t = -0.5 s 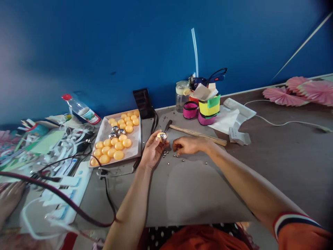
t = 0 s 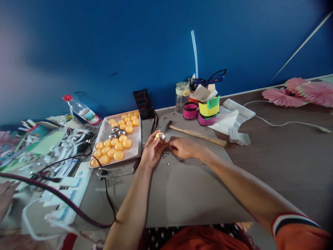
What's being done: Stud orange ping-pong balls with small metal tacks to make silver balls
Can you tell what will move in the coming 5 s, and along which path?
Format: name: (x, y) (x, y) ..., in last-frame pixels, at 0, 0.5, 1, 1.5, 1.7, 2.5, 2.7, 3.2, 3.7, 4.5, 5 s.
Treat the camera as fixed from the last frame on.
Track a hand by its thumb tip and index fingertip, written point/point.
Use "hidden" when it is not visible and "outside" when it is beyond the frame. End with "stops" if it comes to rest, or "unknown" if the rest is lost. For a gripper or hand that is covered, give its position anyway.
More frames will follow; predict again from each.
orange ping-pong ball partly studded with silver tacks: (161, 137) (163, 138) (163, 138) (163, 139) (163, 139) (159, 136) (155, 137) (148, 138) (148, 138) (143, 139) (141, 140)
small metal tack: hidden (170, 130) (169, 136) (167, 138) (168, 138) hidden hidden hidden hidden hidden hidden
left hand: (159, 138)/(159, 132) (160, 139)/(161, 133) (160, 138)/(162, 133) (160, 139)/(163, 134) (161, 139)/(163, 134) (157, 137)/(160, 133) (152, 136)/(155, 133) (150, 135)/(148, 131) (150, 136)/(148, 131) (144, 137)/(142, 133) (143, 137)/(140, 134)
right hand: (173, 150)/(173, 153) (172, 133)/(173, 133) (170, 136)/(171, 136) (169, 138)/(170, 139) (169, 138)/(170, 139) (175, 129)/(176, 131) (176, 129)/(176, 128) (162, 115)/(159, 110) (150, 114)/(151, 106) (137, 111)/(152, 103) (139, 110)/(151, 103)

